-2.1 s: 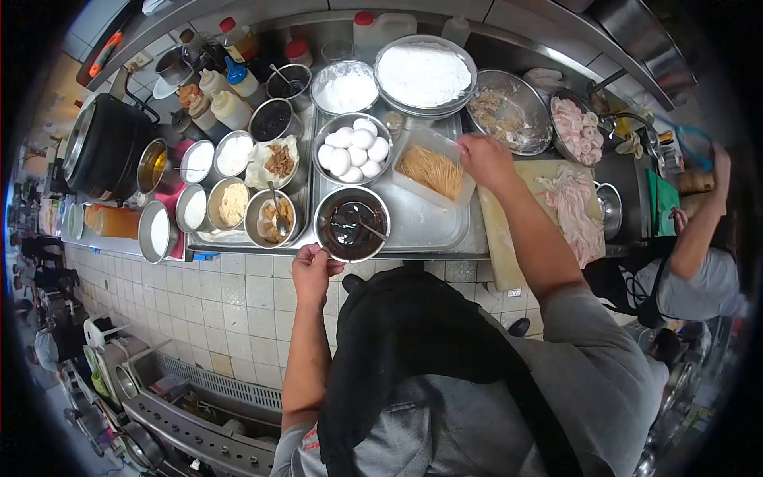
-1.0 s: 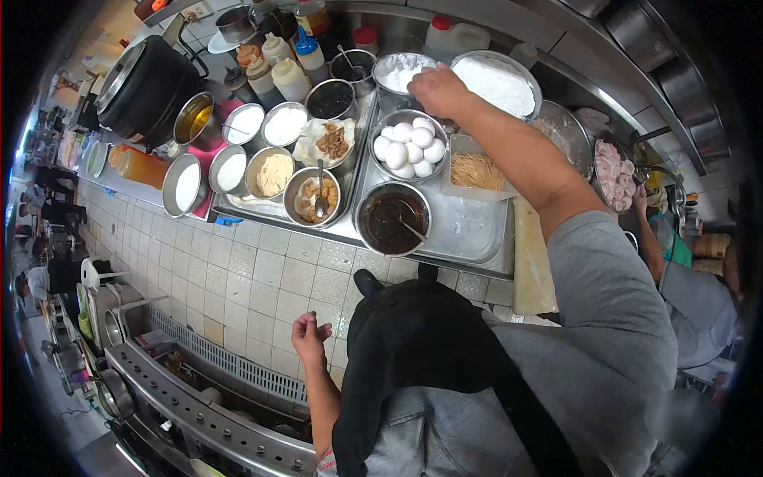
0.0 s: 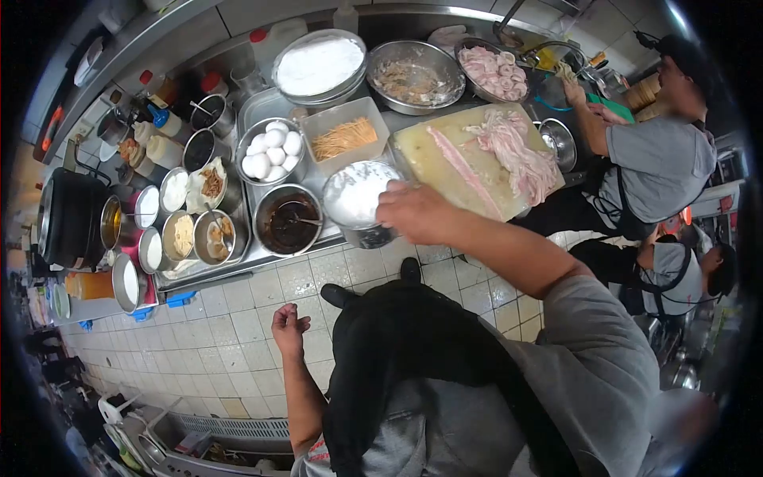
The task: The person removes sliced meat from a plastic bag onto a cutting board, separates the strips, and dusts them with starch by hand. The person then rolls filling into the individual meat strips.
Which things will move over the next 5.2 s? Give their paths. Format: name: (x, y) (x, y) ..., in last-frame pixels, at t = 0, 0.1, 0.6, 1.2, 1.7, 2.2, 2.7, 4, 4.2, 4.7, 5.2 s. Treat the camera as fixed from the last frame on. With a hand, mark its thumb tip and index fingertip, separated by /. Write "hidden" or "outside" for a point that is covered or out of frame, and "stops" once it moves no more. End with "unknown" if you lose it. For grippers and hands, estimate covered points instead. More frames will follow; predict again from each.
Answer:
small steel pot of starch: (361, 200) (361, 193) (355, 186) stops
piece of seasoned filling: hidden hidden hidden hidden hidden hidden hidden (397, 71) (405, 67) (522, 131) (563, 156)
left hand: (291, 307)/(292, 307) (300, 310)/(300, 310) (365, 368)/(360, 369) (362, 385)/(360, 385) (413, 356)/(408, 358) (412, 368)/(405, 368) (405, 360)/(402, 360) (418, 370)/(416, 371) (417, 362)/(416, 362) (398, 320)/(391, 318) (497, 257)/(489, 247)
right hand: (392, 224)/(388, 220) (391, 222)/(388, 218) (370, 233)/(361, 211) (418, 93)/(410, 83) (386, 81)/(377, 67) (402, 79)/(397, 76) (367, 202)/(359, 202) (412, 79)/(399, 74) (415, 71)/(406, 63) (521, 136)/(517, 126) (569, 159)/(564, 150)

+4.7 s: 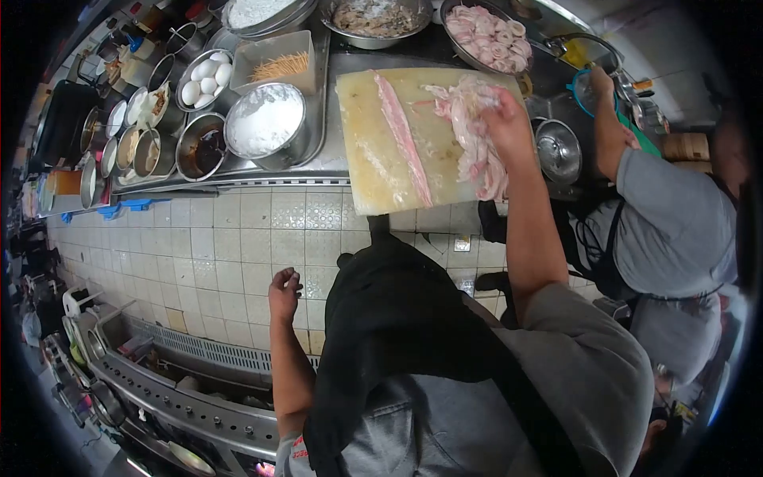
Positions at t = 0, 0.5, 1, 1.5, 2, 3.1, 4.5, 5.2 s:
thin pork belly strip: hidden hidden hidden hidden (503, 108) (511, 121) (499, 159) (409, 129)
piece of seasoned filling: (486, 100) (534, 146) (569, 153) (472, 167) (458, 173) stops
left hand: (296, 274)/(294, 270) (406, 243)/(403, 228) (424, 223)/(416, 217) (430, 215)/(429, 215) (378, 253)/(372, 247) (383, 239)/(377, 232) (502, 141)/(508, 162) (406, 76)/(402, 70)
right hand: (480, 104)/(478, 91) (542, 154)/(537, 139) (587, 166)/(578, 147) (491, 177)/(485, 164) (527, 119)/(525, 111) (552, 131)/(549, 124) (533, 162)/(530, 146) (450, 166)/(443, 154)

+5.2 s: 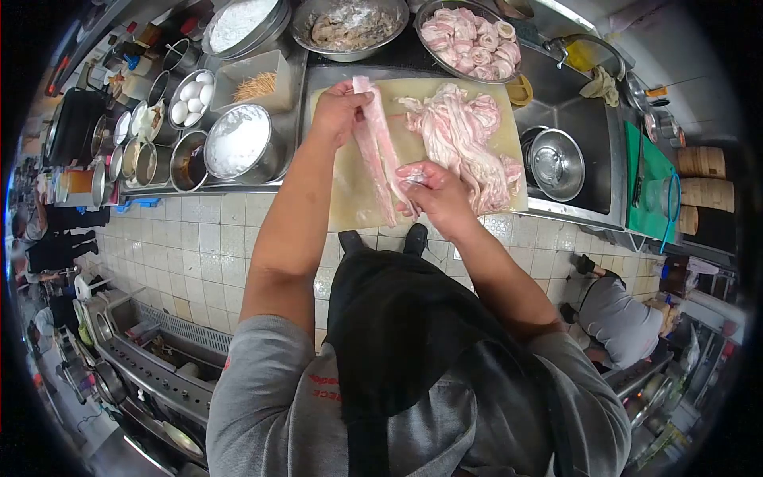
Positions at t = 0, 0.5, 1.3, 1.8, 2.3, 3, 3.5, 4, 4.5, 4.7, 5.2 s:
thin pork belly strip: (372, 167) (372, 167) (372, 167) (372, 167) (372, 167) (370, 166) (364, 159) (359, 155) (359, 151) (361, 148) (363, 146)
thin pork belly strip: (384, 143) (370, 142) (369, 122) (369, 122) (369, 122) (369, 122) (370, 132) (376, 135) (371, 132) stops
left hand: (371, 92)/(368, 85) (354, 100)/(342, 79) (272, 274)/(268, 266) (271, 300)/(269, 294) (341, 253)/(339, 238) (398, 248)/(397, 246) (365, 234)/(365, 225) (359, 217)/(363, 207) (382, 220)/(376, 200) (386, 214)/(379, 197) (378, 205)/(377, 195)
right hand: (405, 188)/(400, 174) (387, 209)/(383, 203) (246, 192)/(233, 158) (246, 192)/(258, 173) (380, 187)/(384, 176) (405, 230)/(390, 211) (398, 224)/(394, 218) (400, 219)/(399, 206) (403, 209)/(403, 199) (403, 205)/(404, 199) (406, 203)/(406, 198)

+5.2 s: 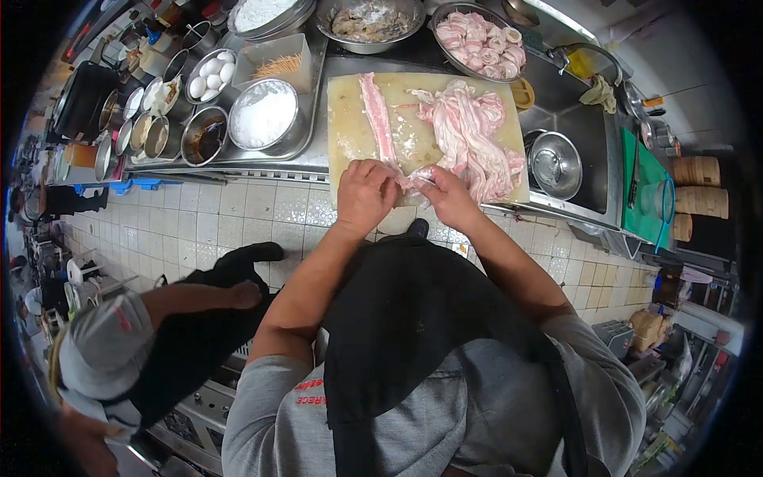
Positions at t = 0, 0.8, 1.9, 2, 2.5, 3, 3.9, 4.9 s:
thin pork belly strip: (380, 126) (378, 124) (384, 138) (385, 147) (381, 133) (384, 136) (384, 135) (380, 130)
thin pork belly strip: (379, 120) (379, 121) (382, 119) (380, 108) (408, 121) (504, 71) hidden hidden
left hand: (391, 183)/(391, 174) (388, 181)/(388, 173) (375, 161)/(376, 149) (374, 162)/(376, 152) (373, 163)/(376, 151) (383, 172)/(384, 156) (384, 184)/(387, 171) (395, 201)/(402, 192)
right hand: (418, 184)/(416, 180) (407, 180)/(410, 166) (389, 125)/(397, 118) (380, 118)/(386, 116) (404, 98)/(400, 97) (518, 50)/(501, 36) (420, 191)/(425, 185) (450, 184)/(452, 169)

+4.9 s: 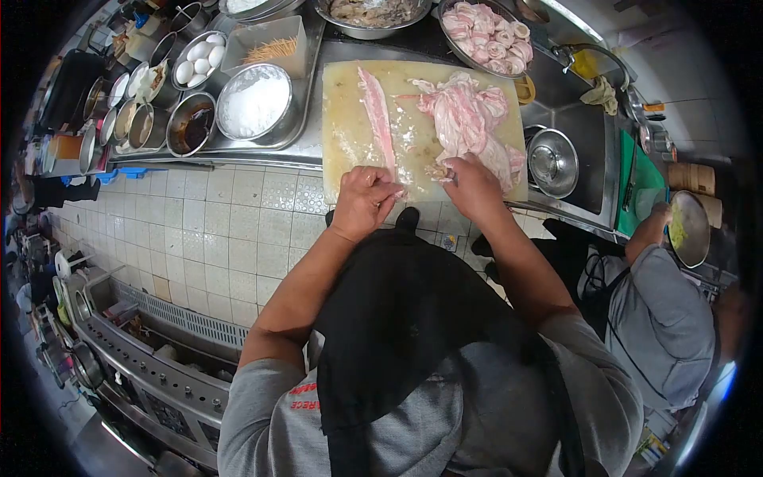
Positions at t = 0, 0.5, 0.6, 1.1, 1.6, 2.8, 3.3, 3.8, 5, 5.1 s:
thin pork belly strip: (379, 122) (378, 119) (377, 119) (379, 120) (378, 115) (378, 108) (377, 101) (383, 117) (375, 93) (376, 90)
piece of seasoned filling: (438, 173) (395, 162) (392, 165) (396, 160) hidden hidden hidden hidden hidden hidden
left hand: (393, 197)/(400, 189) (392, 200)/(399, 192) (390, 197)/(398, 189) (380, 153)/(382, 142) (379, 145)/(373, 131) (377, 127)/(373, 113) (372, 114)/(367, 97) (387, 127)/(379, 122) (370, 98)/(372, 84) (369, 92)/(367, 78)
right hand: (450, 181)/(453, 165) (405, 170)/(405, 151) (403, 171)/(399, 156) (406, 173)/(398, 152) (401, 160)/(395, 142) (396, 132)/(389, 111) (394, 111)/(385, 88) (400, 133)/(392, 115) (387, 97)/(382, 83) (388, 94)/(384, 80)

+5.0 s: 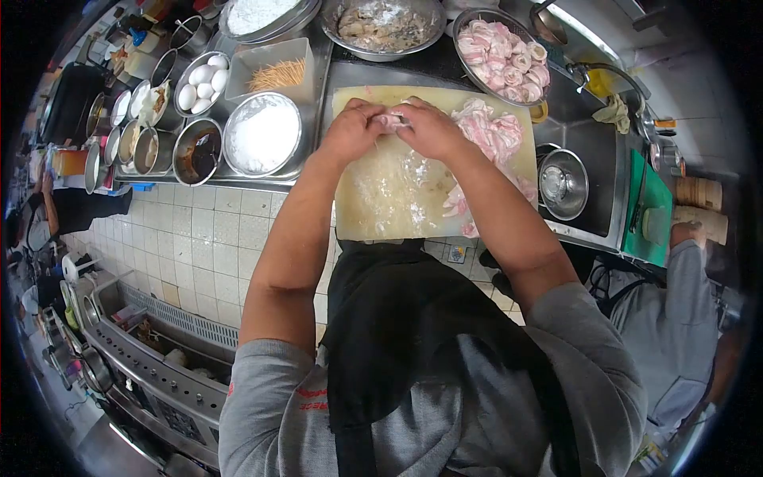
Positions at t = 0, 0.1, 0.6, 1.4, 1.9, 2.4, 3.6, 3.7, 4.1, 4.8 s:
thin pork belly strip: (387, 120) (388, 118) (386, 124) (389, 126) (389, 126) (389, 126) (376, 150) (371, 165) (269, 217) (192, 239)
thin pork belly strip: hidden hidden (517, 165) (502, 178) (500, 188) (457, 199) hidden hidden hidden hidden
left hand: (383, 129)/(384, 113) (381, 124)/(379, 107) (380, 144)/(381, 116) (452, 205)/(459, 189) (486, 180)/(488, 192) (422, 176)/(421, 174) (365, 151)/(375, 148) (358, 164)/(370, 161) (255, 221)/(273, 210) (179, 245)/(192, 229)
right hand: (400, 129)/(395, 112) (401, 126)/(396, 108) (517, 171)/(518, 157) (513, 172)/(504, 170) (513, 190)/(502, 183) (478, 209)/(473, 208) (485, 162)/(487, 145) (442, 159)/(442, 143) (284, 82)/(289, 73) (274, 78)/(281, 69)

